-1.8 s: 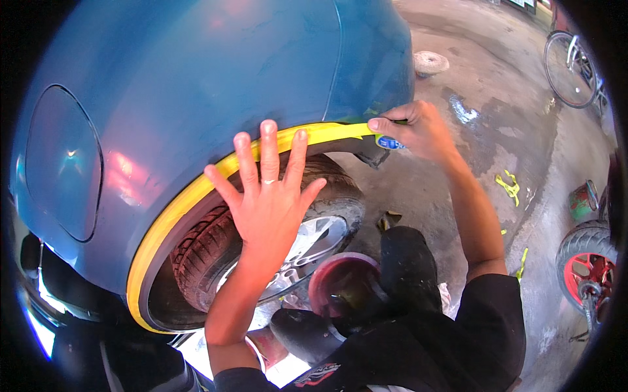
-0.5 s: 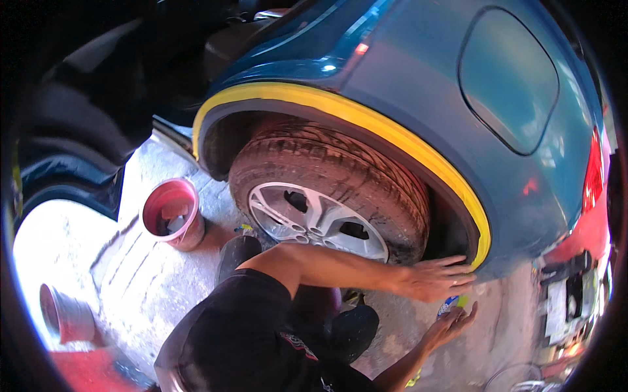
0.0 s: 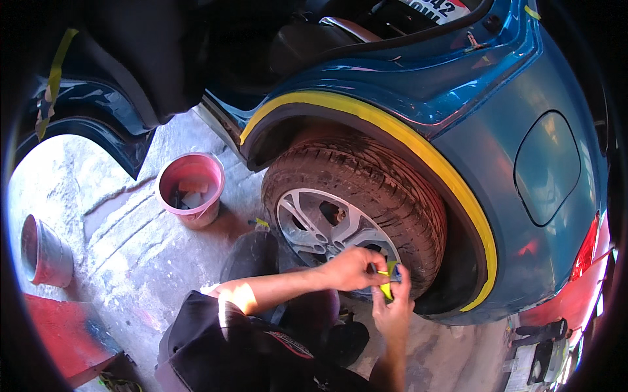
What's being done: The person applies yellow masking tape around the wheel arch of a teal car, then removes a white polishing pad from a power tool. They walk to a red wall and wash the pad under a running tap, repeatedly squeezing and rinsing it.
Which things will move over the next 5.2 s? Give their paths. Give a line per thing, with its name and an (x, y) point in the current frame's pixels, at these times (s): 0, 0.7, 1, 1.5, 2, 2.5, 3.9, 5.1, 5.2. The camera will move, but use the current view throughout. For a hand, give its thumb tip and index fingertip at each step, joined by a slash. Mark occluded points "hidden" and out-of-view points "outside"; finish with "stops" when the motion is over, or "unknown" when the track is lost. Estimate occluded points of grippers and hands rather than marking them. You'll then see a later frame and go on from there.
roll of yellow masking tape: (390, 280) (430, 312) (526, 267) (561, 77) (566, 292) (558, 268) outside (514, 2) outside
left hand: (385, 282)/(382, 274) (275, 156)/(270, 162) (219, 131)/(220, 136) (242, 133)/(247, 137) (260, 97)/(261, 98) (250, 131)/(253, 133) (247, 148)/(254, 151) (251, 184)/(257, 173) (254, 177)/(259, 168)
right hand: (378, 290)/(403, 266) (414, 321)/(431, 309) (528, 282)/(534, 269) (577, 58)/(562, 48) (574, 296)/(574, 292) (564, 279)/(568, 269) outside unknown

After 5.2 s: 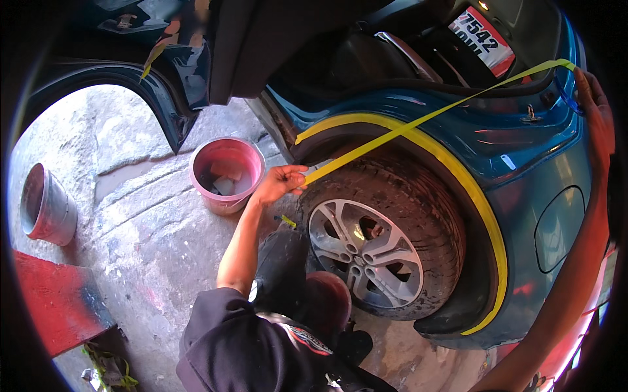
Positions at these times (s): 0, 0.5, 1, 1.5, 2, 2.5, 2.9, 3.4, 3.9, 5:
roll of yellow masking tape: (569, 88) (552, 84) (558, 89) (560, 101) (568, 115) (578, 165) (572, 226) (564, 240) (542, 247) (516, 279)
left hand: (303, 179)/(307, 170) (292, 143)/(285, 137) (300, 142)/(291, 140) (297, 140)/(290, 141) (336, 144)/(319, 126) (349, 147)/(338, 124) (367, 147)/(353, 121) (371, 147)/(350, 118) (381, 153)/(362, 120) (419, 187)/(409, 138)
right hand: (576, 78)/(583, 73) (559, 76)/(560, 69) (567, 77)/(566, 75) (567, 90)/(568, 83) (565, 85)/(568, 87) (572, 135)/(577, 131) (572, 199)/(576, 193) (567, 221)/(569, 202) (545, 229)/(544, 219) (518, 265)/(524, 249)

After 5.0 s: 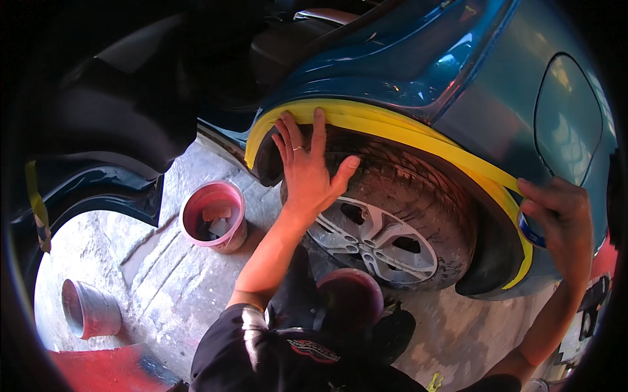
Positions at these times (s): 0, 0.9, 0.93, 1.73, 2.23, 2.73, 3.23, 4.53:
roll of yellow masking tape: (532, 225) (505, 236) (505, 236) (534, 286) (530, 284) (531, 285) (528, 286) (517, 297)
left hand: (357, 159)/(318, 113) (391, 191)/(367, 123) (395, 195)/(372, 124) (440, 225)/(451, 162) (463, 243)/(492, 202) (483, 255)/(515, 234) (469, 228)/(481, 183) (488, 266)/(513, 263)
right hand: (528, 204)/(528, 178) (508, 229)/(508, 207) (507, 229)/(508, 207) (527, 287)/(541, 264) (535, 271)/(533, 273) (536, 269)/(534, 270) (535, 271)/(532, 273) (518, 285)/(521, 280)

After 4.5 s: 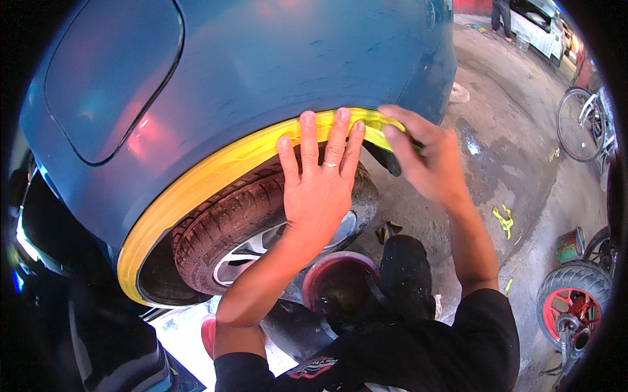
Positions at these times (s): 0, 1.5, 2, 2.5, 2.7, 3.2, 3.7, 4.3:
roll of yellow masking tape: (412, 143) hidden (382, 243) (341, 294) hidden hidden hidden hidden
teal rear car door: (88, 338) (88, 338) (88, 338) hidden hidden (72, 290) (65, 245) (65, 245)
left hand: (342, 165)/(356, 126) (402, 141)/(419, 117) (358, 229)/(356, 209) unknown
right hand: (392, 136)/(392, 123) (421, 151)/(419, 140) (375, 236)/(391, 213) (334, 290)/(325, 278) (333, 290)/(324, 275) (338, 293)/(328, 278) (346, 286)/(337, 271) (340, 284)/(333, 270)

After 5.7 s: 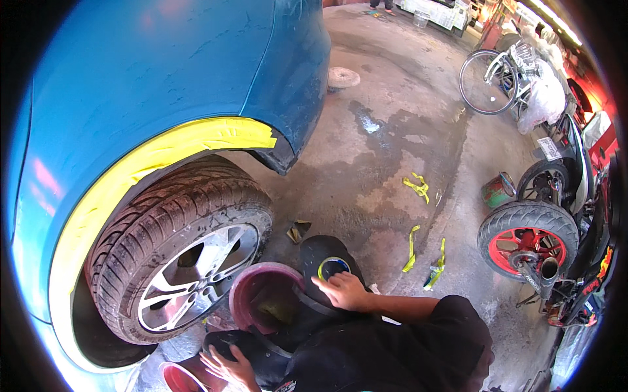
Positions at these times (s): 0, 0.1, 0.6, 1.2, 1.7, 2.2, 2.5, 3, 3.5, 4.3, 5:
roll of yellow masking tape: (334, 270) (341, 270) (392, 285) (594, 211) hidden hidden hidden hidden hidden hidden hidden
left hand: (230, 347)/(209, 346) (243, 350)/(220, 348) (272, 381)/(243, 372) (299, 290)/(300, 301) (327, 297)/(316, 309) (389, 206)/(381, 217) (398, 127)/(382, 140) (375, 35)/(366, 44) (294, 59)/(289, 68) (280, 14)/(277, 18) (342, 12)/(339, 15)
right hand: (328, 289)/(318, 277) (334, 292)/(324, 281) (379, 309)/(372, 289) (580, 227)/(585, 211) unknown

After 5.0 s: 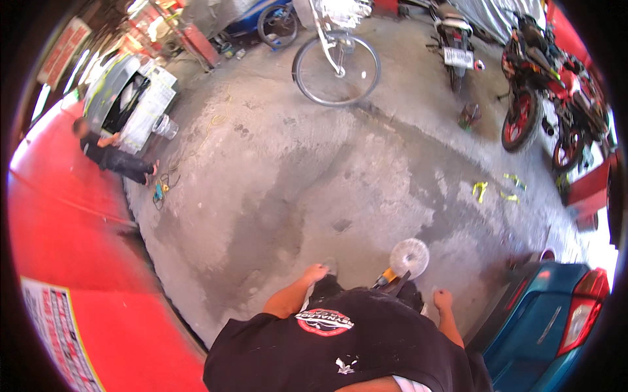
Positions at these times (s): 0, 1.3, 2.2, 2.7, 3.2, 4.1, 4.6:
left hand: (329, 267)/(324, 271) (361, 242)/(357, 236) (408, 252)/(409, 255) (409, 255)/(412, 257) (410, 252)/(411, 256) (423, 254)/(419, 251) (419, 247)/(415, 246)
right hand: (435, 294)/(437, 295) (321, 335)/(320, 335) (417, 272)/(416, 284) (418, 267)/(423, 274) (425, 260)/(432, 261) (426, 255)/(425, 260) (421, 266)/(416, 271)

